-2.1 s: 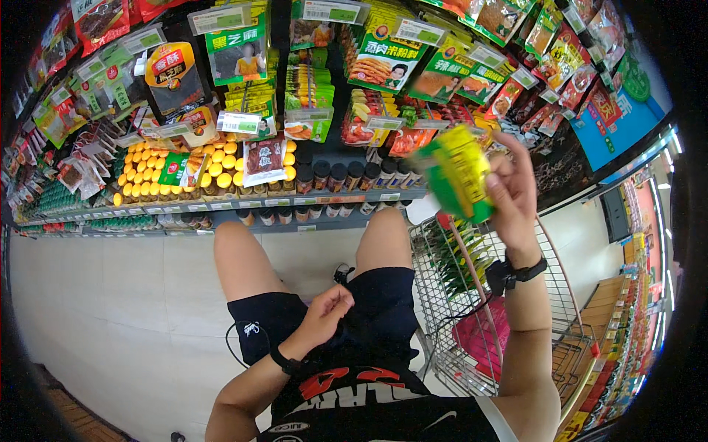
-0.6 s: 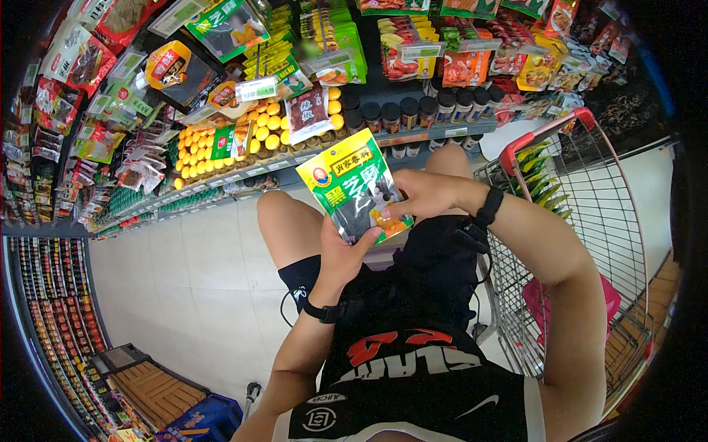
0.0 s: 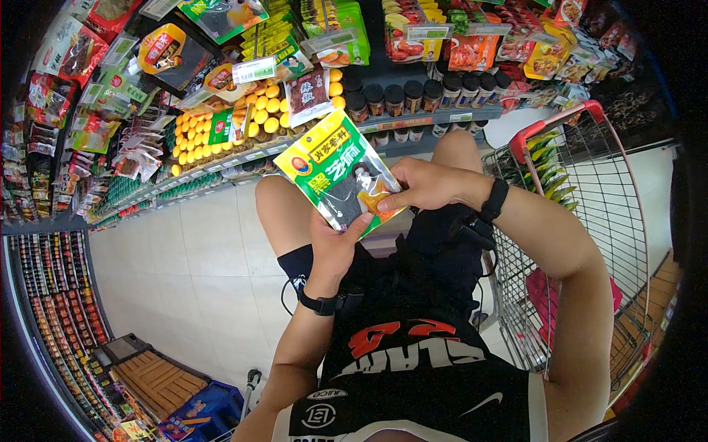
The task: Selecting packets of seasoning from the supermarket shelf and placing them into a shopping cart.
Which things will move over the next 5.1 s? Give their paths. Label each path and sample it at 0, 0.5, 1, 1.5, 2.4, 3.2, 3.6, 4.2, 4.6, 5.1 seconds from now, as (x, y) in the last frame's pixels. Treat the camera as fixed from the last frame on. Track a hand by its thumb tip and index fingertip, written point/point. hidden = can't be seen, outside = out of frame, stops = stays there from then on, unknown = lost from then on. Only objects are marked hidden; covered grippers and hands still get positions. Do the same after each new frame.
green and yellow black sesame packet: (338, 177) (339, 177) (351, 188) (353, 195) (363, 193) (352, 192) (356, 193) (350, 202) (347, 187) (352, 202)
left hand: (369, 214)/(350, 189) (354, 212)/(353, 198) (355, 210)/(355, 200) (351, 206)/(353, 197) (338, 200)/(353, 194) (359, 217)/(362, 211) (351, 216)/(358, 222) (341, 211)/(351, 210) (353, 213)/(347, 193) (357, 211)/(351, 195)
right hand: (380, 211)/(379, 204) (376, 207)/(369, 204) (373, 205)/(367, 201) (370, 204)/(363, 199) (374, 189)/(368, 196) (374, 211)/(357, 185) (370, 183)/(361, 190) (366, 199)/(356, 196) (370, 185)/(360, 179) (367, 209)/(358, 201)

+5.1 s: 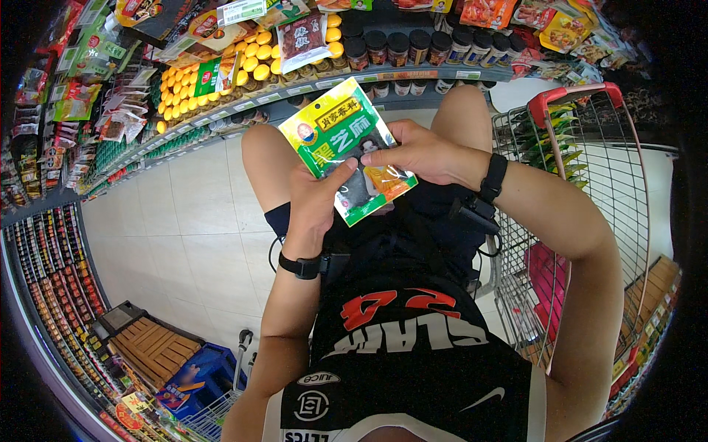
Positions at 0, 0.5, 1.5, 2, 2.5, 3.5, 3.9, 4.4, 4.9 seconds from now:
green and yellow black sesame packet: (348, 151) (358, 109) (351, 116) (363, 109) (345, 102) outside outside stops
left hand: (354, 162)/(348, 145) (303, 145)/(331, 137) (351, 146)/(347, 132) (357, 145)/(330, 120) (386, 142)/(312, 85) outside outside outside outside
right hand: (366, 160)/(356, 151) (374, 114)/(369, 111) (379, 129)/(364, 120) (380, 115)/(368, 113) (381, 118)/(351, 115) (379, 164)/(370, 123) (384, 161)/(393, 146) (390, 167)/(401, 157) (391, 170)/(401, 157)

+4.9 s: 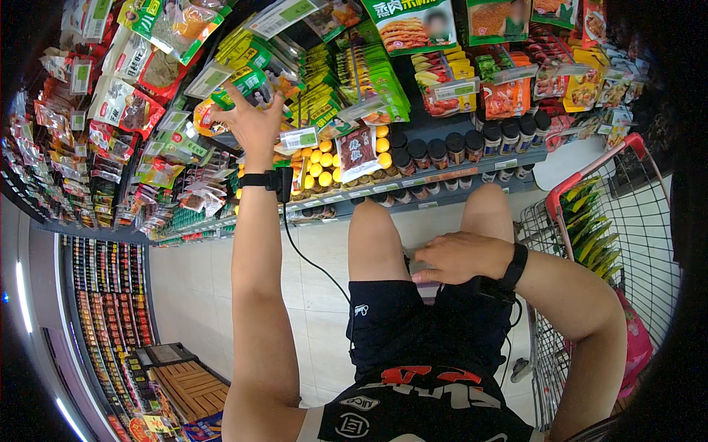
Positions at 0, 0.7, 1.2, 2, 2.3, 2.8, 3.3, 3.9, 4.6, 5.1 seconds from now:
green and yellow chicken stew seasoning packet: hidden hidden hidden (589, 275) (589, 275) (589, 275) (589, 275) (589, 275) (606, 269) (412, 205)
left hand: (279, 95)/(222, 83) (289, 84)/(221, 80) (281, 79)/(220, 83) (271, 84)/(236, 71) (310, 141)/(290, 126) (431, 333)/(434, 326) (406, 357)/(403, 355) (433, 352)/(427, 349) (427, 333)/(422, 329) (403, 268)/(339, 199)
right hand: (417, 279)/(431, 264) (418, 278)/(433, 264) (420, 278)/(436, 264) (408, 274)/(427, 262) (412, 267)/(436, 251) (410, 268)/(415, 254) (581, 128)/(575, 155) (627, 203)/(620, 203) (630, 253)/(626, 258) (470, 278)/(426, 208)

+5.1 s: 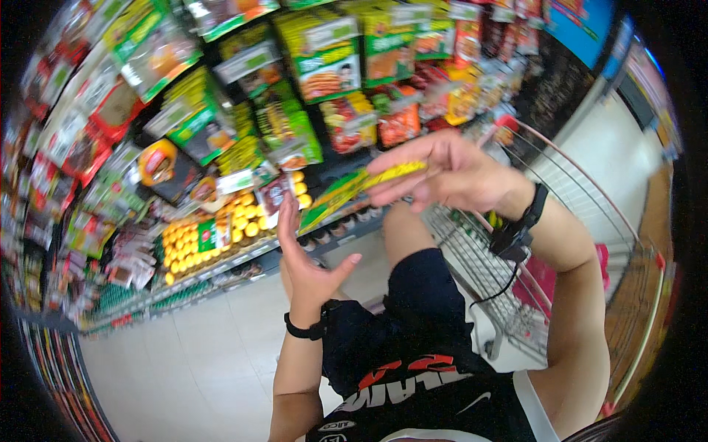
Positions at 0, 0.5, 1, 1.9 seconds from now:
green and yellow chicken stew seasoning packet: (356, 188) (308, 238) (302, 219) (302, 196)
left hand: (358, 251)/(292, 208) (323, 263)/(312, 249) (334, 244)/(316, 228) (318, 208)/(281, 196)
right hand: (418, 193)/(374, 167) (346, 216)/(343, 211) (353, 253)/(357, 248) (343, 212)/(338, 204)

